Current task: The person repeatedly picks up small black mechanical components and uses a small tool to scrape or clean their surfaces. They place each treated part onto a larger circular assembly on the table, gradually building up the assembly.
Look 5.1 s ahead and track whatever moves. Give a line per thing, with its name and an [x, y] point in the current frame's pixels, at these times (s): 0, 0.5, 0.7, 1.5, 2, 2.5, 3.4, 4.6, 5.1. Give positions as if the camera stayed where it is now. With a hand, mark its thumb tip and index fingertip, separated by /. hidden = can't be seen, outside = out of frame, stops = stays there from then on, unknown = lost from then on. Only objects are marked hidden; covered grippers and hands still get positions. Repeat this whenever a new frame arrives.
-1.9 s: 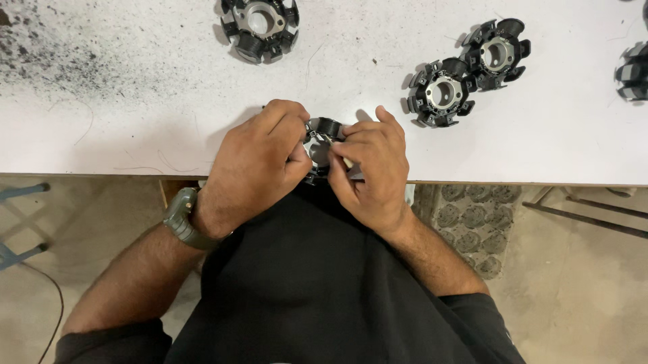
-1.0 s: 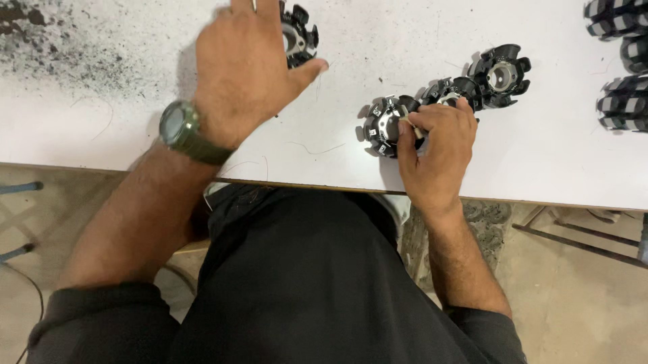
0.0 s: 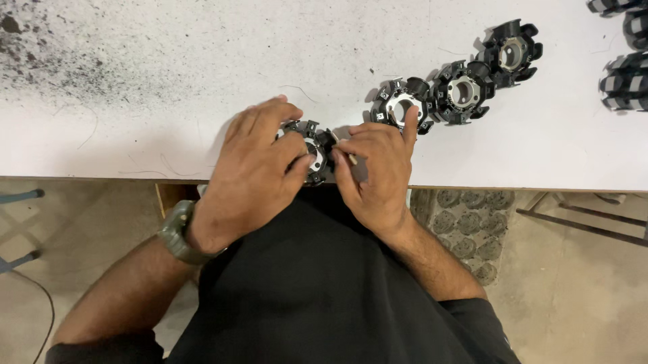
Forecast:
small blade with taped handle: [343, 150] [348, 159] [339, 170] [331, 162] [334, 161] [332, 162] [336, 165] [321, 158] [329, 163]
left hand: [304, 164]/[293, 155] [319, 171]/[314, 150] [310, 163]/[300, 146] [303, 162]/[300, 154] [303, 152]/[299, 151] [302, 162]/[294, 149] [304, 153]/[294, 150] [298, 156]/[300, 149] [303, 155]/[300, 152]
right hand: [338, 152]/[343, 146] [341, 157]/[348, 150] [335, 172]/[339, 163] [325, 162]/[327, 153] [325, 163]/[330, 152] [326, 163]/[329, 153] [328, 166]/[336, 158] [325, 161]/[323, 160] [330, 163]/[326, 156]

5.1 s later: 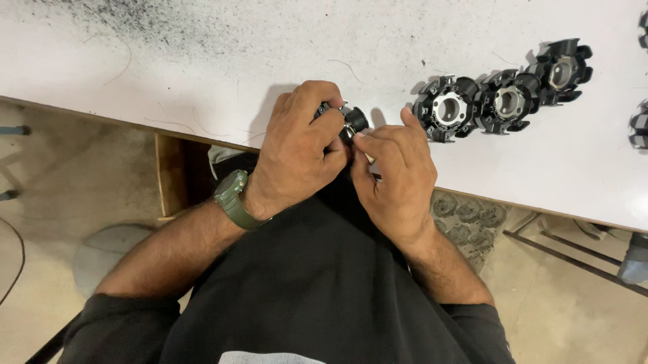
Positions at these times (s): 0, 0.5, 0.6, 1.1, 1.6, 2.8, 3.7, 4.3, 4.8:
black stator core with metal ring: [448, 108] [448, 108] [448, 108] [448, 108] [448, 108] [448, 108] [519, 102] [612, 80] [612, 80]
black stator core with metal ring: [336, 128] [338, 139] [339, 139] [339, 136] [343, 143] [351, 141] [528, 93] [629, 77] [629, 77]
black stator core with metal ring: [507, 102] [507, 102] [507, 102] [507, 102] [507, 102] [507, 102] [514, 114] [591, 84] [591, 84]
small blade with taped handle: [361, 150] [373, 140] [373, 140] [370, 140] [364, 148] [377, 148] [520, 162] [529, 160] [526, 148]
left hand: [335, 136]/[334, 133] [338, 127]/[342, 105] [335, 124]/[336, 110] [325, 118]/[329, 110] [330, 128]/[330, 115] [355, 148]/[345, 90] [483, 146]/[546, 75] [515, 80]/outside outside
right hand: [360, 150]/[362, 142] [365, 141]/[370, 132] [365, 139]/[371, 130] [361, 138]/[369, 131] [356, 148]/[365, 141] [376, 151]/[386, 151] [515, 171]/[533, 172] [526, 169]/[539, 166] [524, 160]/[539, 159]

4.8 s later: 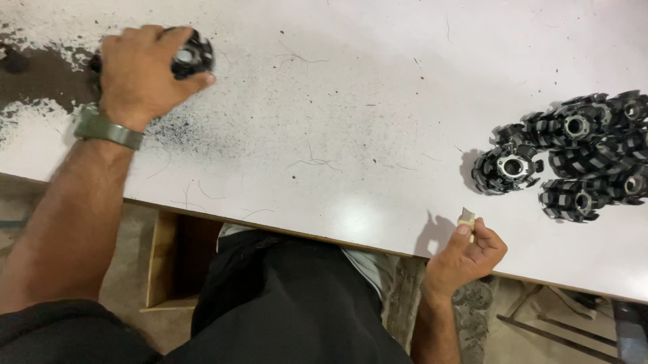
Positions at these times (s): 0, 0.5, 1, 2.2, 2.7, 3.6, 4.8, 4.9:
small blade with taped handle: [466, 220] [463, 221] [365, 223] [344, 216] [344, 213] [354, 214] [341, 217] [342, 219]
black stator core with metal ring: [185, 56] [314, 169] [327, 200] [328, 203] [327, 205] stops
black stator core with metal ring: [113, 69] [256, 139] [292, 148] stops
left hand: [222, 86]/[195, 27] [326, 196]/[326, 122] [324, 210]/[327, 194] [330, 203]/[327, 199] [326, 202]/[322, 204] [324, 195]/[322, 190] [312, 200]/[315, 197] [309, 199]/[313, 197]
right hand: [466, 229]/[478, 229] [462, 230]/[476, 229] [364, 228]/[374, 221] [340, 216]/[346, 209] [339, 217]/[345, 210] [349, 212]/[355, 206] [334, 216]/[343, 208] [333, 216]/[341, 211]

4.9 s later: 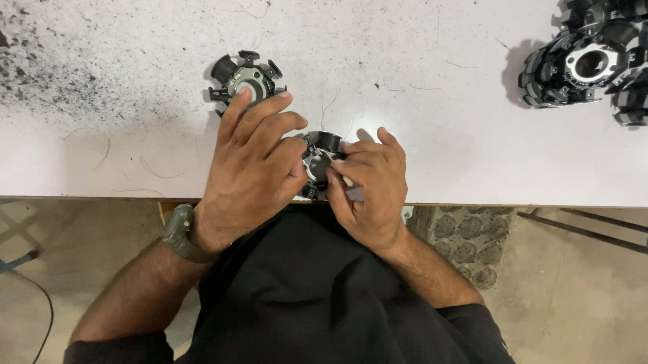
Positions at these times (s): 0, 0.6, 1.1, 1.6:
small blade with taped handle: [341, 173] [351, 165] [411, 143] [348, 187]
black stator core with metal ring: [318, 165] [333, 161] [412, 125] [411, 126]
black stator core with metal ring: [246, 87] [246, 87] [253, 90] [307, 165]
left hand: [295, 152]/[299, 150] [298, 192]/[292, 182] [294, 118]/[225, 30] [306, 182]/[301, 143]
right hand: [330, 168]/[338, 165] [343, 164]/[349, 159] [403, 142]/[413, 138] [340, 185]/[349, 181]

